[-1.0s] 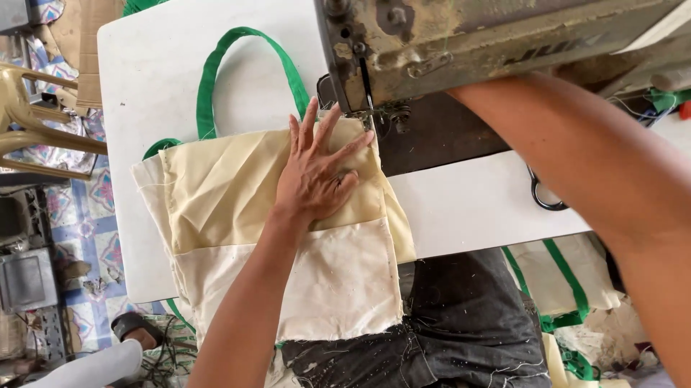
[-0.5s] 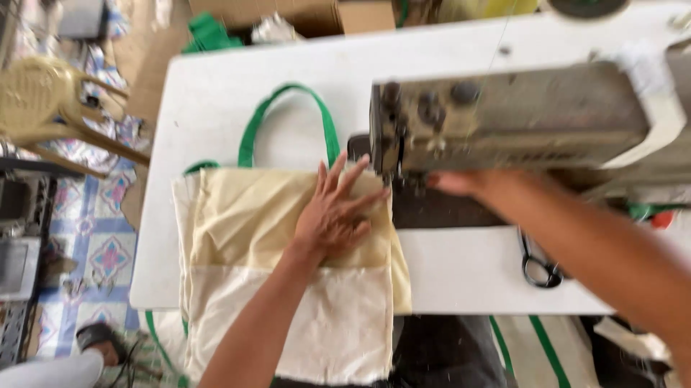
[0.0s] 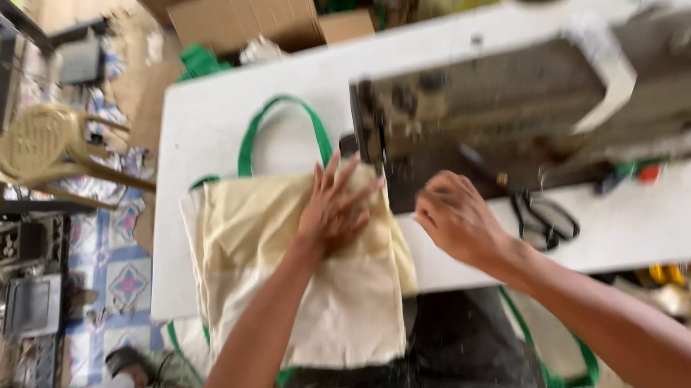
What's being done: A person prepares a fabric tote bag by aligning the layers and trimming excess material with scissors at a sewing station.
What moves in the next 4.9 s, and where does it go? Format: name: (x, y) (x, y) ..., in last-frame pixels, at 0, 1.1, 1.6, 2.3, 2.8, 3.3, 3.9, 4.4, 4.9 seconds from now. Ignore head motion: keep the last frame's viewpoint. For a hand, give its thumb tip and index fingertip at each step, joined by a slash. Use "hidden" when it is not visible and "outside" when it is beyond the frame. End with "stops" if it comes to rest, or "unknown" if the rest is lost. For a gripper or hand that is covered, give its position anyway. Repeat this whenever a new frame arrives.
cream and white tote bag with green handles: (298, 262) (308, 286) (299, 279) (290, 276) (297, 277) (302, 274) stops
left hand: (368, 214)/(384, 182) (380, 372)/(375, 384) (367, 365)/(350, 363) (332, 380)/(331, 346) (344, 385)/(353, 362) (399, 369)/(386, 330) (404, 367)/(403, 362) (410, 367)/(389, 347) (410, 366)/(384, 343)
right hand: (418, 206)/(430, 217) (419, 361)/(410, 372) (385, 363)/(386, 367) (395, 360)/(393, 364) (389, 357)/(389, 362) (393, 367)/(394, 366) (401, 371)/(405, 370) (420, 386)/(427, 357) (420, 373)/(428, 344)

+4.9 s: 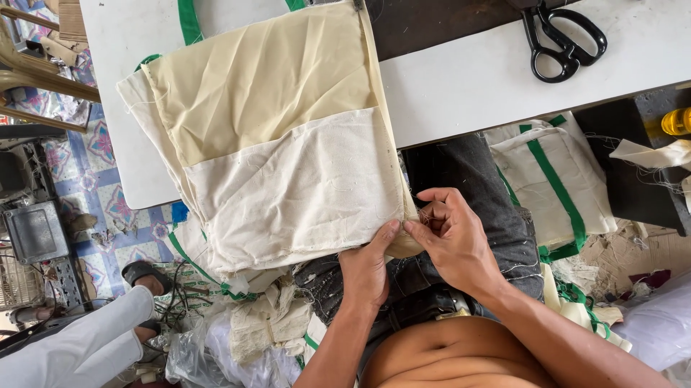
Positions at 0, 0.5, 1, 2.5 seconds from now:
left hand: (405, 222)/(377, 210) (413, 226)/(378, 208) (415, 229)/(382, 209) (403, 222)/(386, 234)
right hand: (415, 226)/(424, 198) (412, 226)/(408, 229) (420, 227)/(411, 246) (413, 233)/(410, 244)

